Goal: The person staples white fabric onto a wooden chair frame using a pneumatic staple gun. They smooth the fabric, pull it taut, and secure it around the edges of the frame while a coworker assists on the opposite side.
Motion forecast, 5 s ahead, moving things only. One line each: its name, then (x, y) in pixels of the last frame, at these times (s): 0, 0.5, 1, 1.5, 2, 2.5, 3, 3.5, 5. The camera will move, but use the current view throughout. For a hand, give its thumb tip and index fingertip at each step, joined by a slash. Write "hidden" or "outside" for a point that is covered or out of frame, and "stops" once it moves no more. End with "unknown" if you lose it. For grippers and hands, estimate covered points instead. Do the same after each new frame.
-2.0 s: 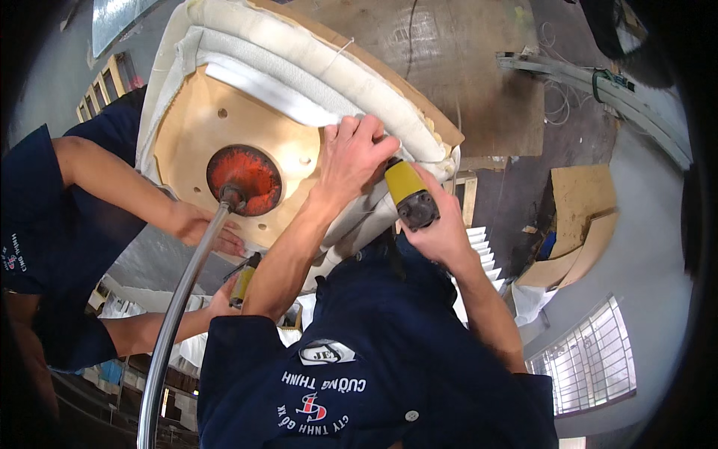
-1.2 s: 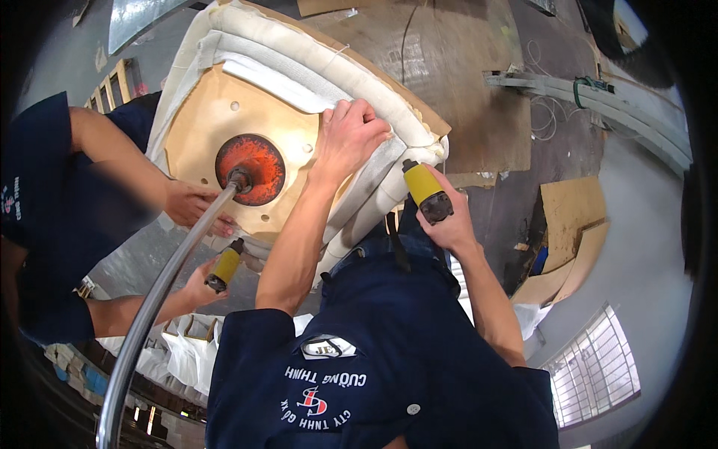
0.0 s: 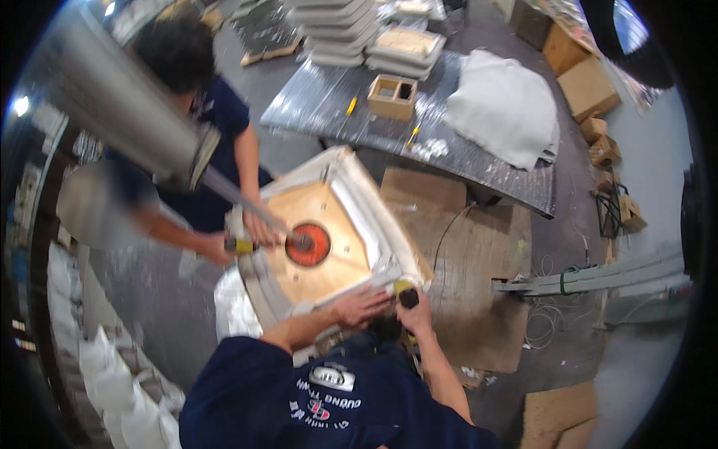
yellow and black pneumatic staple gun: (406, 295) (416, 293) (416, 292) (423, 274) (423, 235) (413, 232) (404, 230) (400, 237) (384, 272)
left hand: (366, 325)/(388, 303) (376, 322)/(395, 306) (377, 321)/(396, 303) (390, 309)/(404, 288) (409, 286)/(412, 257) (398, 279)/(397, 250) (394, 279)/(390, 249) (392, 277)/(382, 246) (378, 312)/(369, 282)
right hand: (398, 304)/(406, 286) (408, 305)/(409, 295) (408, 304)/(409, 290) (414, 287)/(414, 275) (417, 247)/(419, 245) (408, 246)/(410, 246) (402, 242)/(404, 241) (397, 252)/(401, 249) (384, 284)/(383, 276)

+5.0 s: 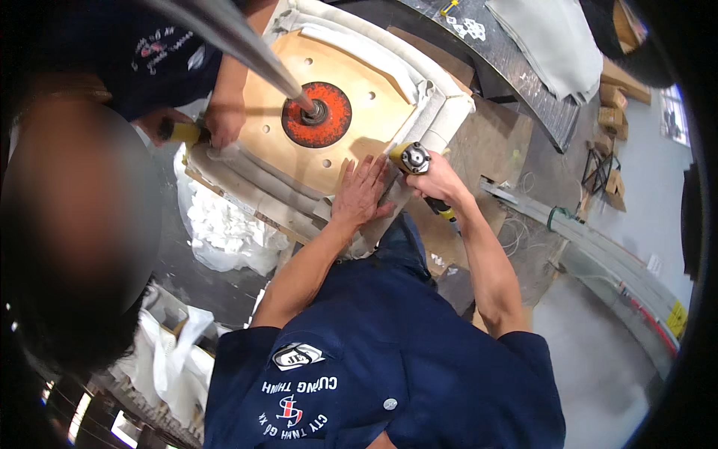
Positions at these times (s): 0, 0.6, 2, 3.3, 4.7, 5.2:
yellow and black pneumatic staple gun: (413, 163) (391, 188) (395, 201) (395, 205) (526, 117) (518, 112)
left hand: (390, 206)/(384, 167) (381, 208)/(372, 167) (373, 237)/(375, 205) (373, 241)/(379, 211) outside outside
right hand: (412, 179)/(408, 167) (395, 200)/(389, 170) (395, 218)/(385, 191) (396, 223)/(387, 195) (531, 128)/(523, 106) (518, 119)/(516, 105)

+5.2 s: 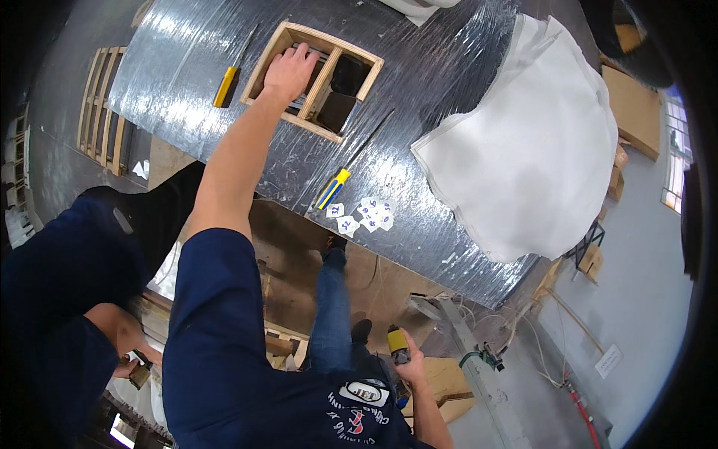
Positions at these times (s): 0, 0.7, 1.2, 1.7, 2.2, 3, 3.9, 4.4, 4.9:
yellow and black pneumatic staple gun: (398, 345) (395, 337) (389, 350) (378, 388) (339, 400) outside outside (278, 416) (266, 411)
strip of metal staples: hidden (303, 59) (309, 256) (289, 407) (276, 400) hidden hidden hidden hidden
left hand: (304, 71)/(312, 57) (300, 63)/(297, 57) (302, 260)/(302, 247) (287, 410)/(283, 406) (283, 406)/(283, 401) outside outside (274, 409)/(268, 400) (274, 411)/(267, 400)
right hand: (391, 357)/(403, 330) (390, 349)/(400, 321) (383, 359)/(390, 334) (369, 393)/(368, 382) (332, 404)/(333, 396) outside outside (280, 420)/(275, 414) (270, 418)/(267, 410)

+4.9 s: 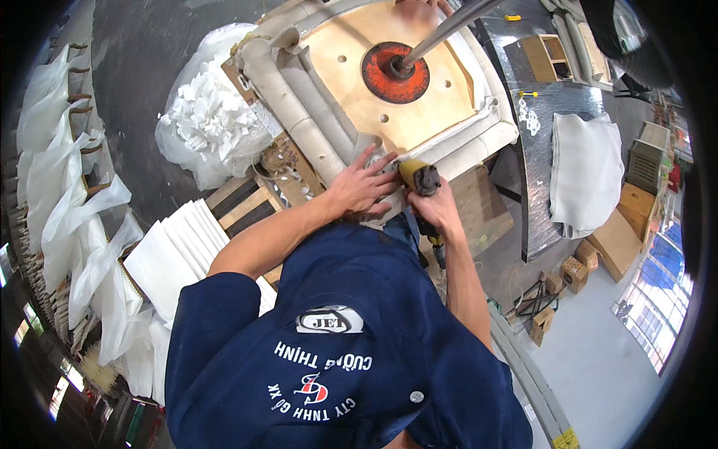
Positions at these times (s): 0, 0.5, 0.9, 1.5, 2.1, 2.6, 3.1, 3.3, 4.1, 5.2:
yellow and black pneumatic staple gun: (420, 178) (416, 180) (429, 192) (420, 188) (431, 173) (510, 162) (519, 130) (516, 127) (500, 168) (544, 179)
left hand: (389, 205)/(402, 178) (386, 205)/(398, 181) (370, 213)/(391, 195) (373, 210)/(393, 190) (399, 203)/(410, 175) (437, 181)/(455, 154) (461, 157)/(475, 131) (462, 158)/(477, 131) (413, 167)/(423, 138) (533, 165)/(524, 151)
right hand: (412, 194)/(411, 182) (409, 194)/(409, 178) (420, 210)/(417, 185) (413, 205)/(412, 187) (422, 188)/(421, 179) (484, 171)/(483, 158) (493, 140)/(493, 138) (491, 139)/(491, 139) (477, 179)/(482, 161) (540, 235)/(547, 226)

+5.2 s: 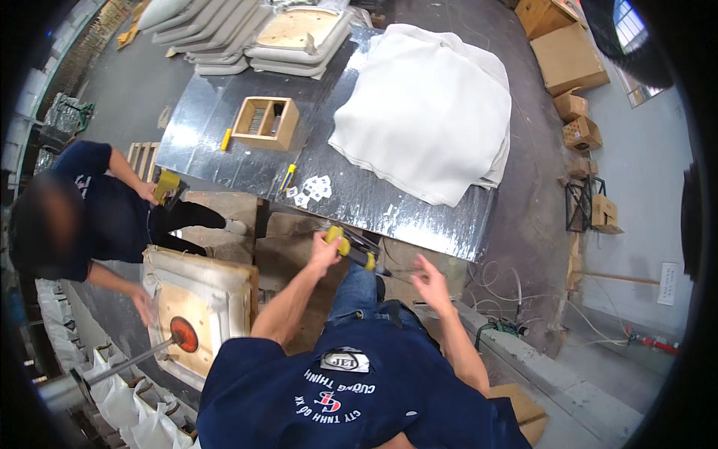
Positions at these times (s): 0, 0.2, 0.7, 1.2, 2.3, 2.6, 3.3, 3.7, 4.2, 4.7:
yellow and black pneumatic staple gun: (349, 246) (339, 207) (329, 184) (324, 189) stops
white fabric sheet: (424, 114) (424, 114) (424, 114) (431, 107) (395, 216) (374, 303) (320, 299) (360, 237) (149, 316) (126, 317)
left hand: (341, 237)/(329, 233) (332, 199)/(323, 195) (323, 172)/(314, 164) (352, 131)/(342, 128) (358, 262)/(366, 251) (295, 297)/(304, 289) (253, 339)/(254, 333) (240, 252)/(247, 246) (147, 368)/(144, 353) (144, 375)/(143, 369)
right hand: (413, 282)/(420, 258) (473, 316)/(480, 308) (472, 290)/(478, 285) (462, 280)/(468, 276) (390, 272)/(380, 242) (424, 352)/(396, 316) (390, 286)/(399, 252) (487, 262)/(505, 231) (223, 279)/(216, 256) (112, 249)/(111, 244)

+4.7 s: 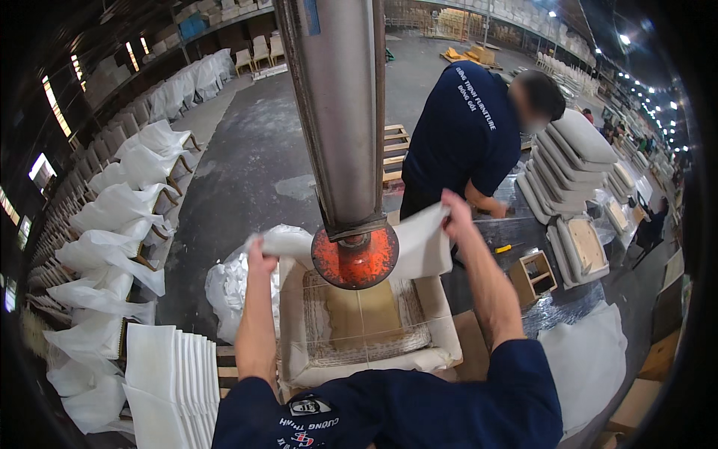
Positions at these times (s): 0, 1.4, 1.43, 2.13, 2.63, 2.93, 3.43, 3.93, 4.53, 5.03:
white fabric sheet: (404, 245) (308, 260) (340, 271) (311, 247) (356, 300) (354, 304) (350, 310) (351, 313) (355, 315) (356, 318)
left hand: (247, 238)/(252, 234) (241, 256)/(241, 250) (247, 261)/(247, 255) (233, 228)/(234, 230) (261, 326)/(265, 328) (267, 344)/(271, 346) (273, 365)/(274, 369) (276, 376)/(278, 380) (300, 396)/(310, 397) (310, 395)/(309, 390)
right hand: (434, 194)/(434, 189) (456, 222)/(452, 216) (459, 229)/(456, 223) (470, 209)/(467, 214) (464, 296)/(464, 301) (464, 314)/(464, 319) (467, 330)/(467, 335) (468, 336)/(467, 341) (447, 360)/(440, 365) (440, 361)/(440, 359)

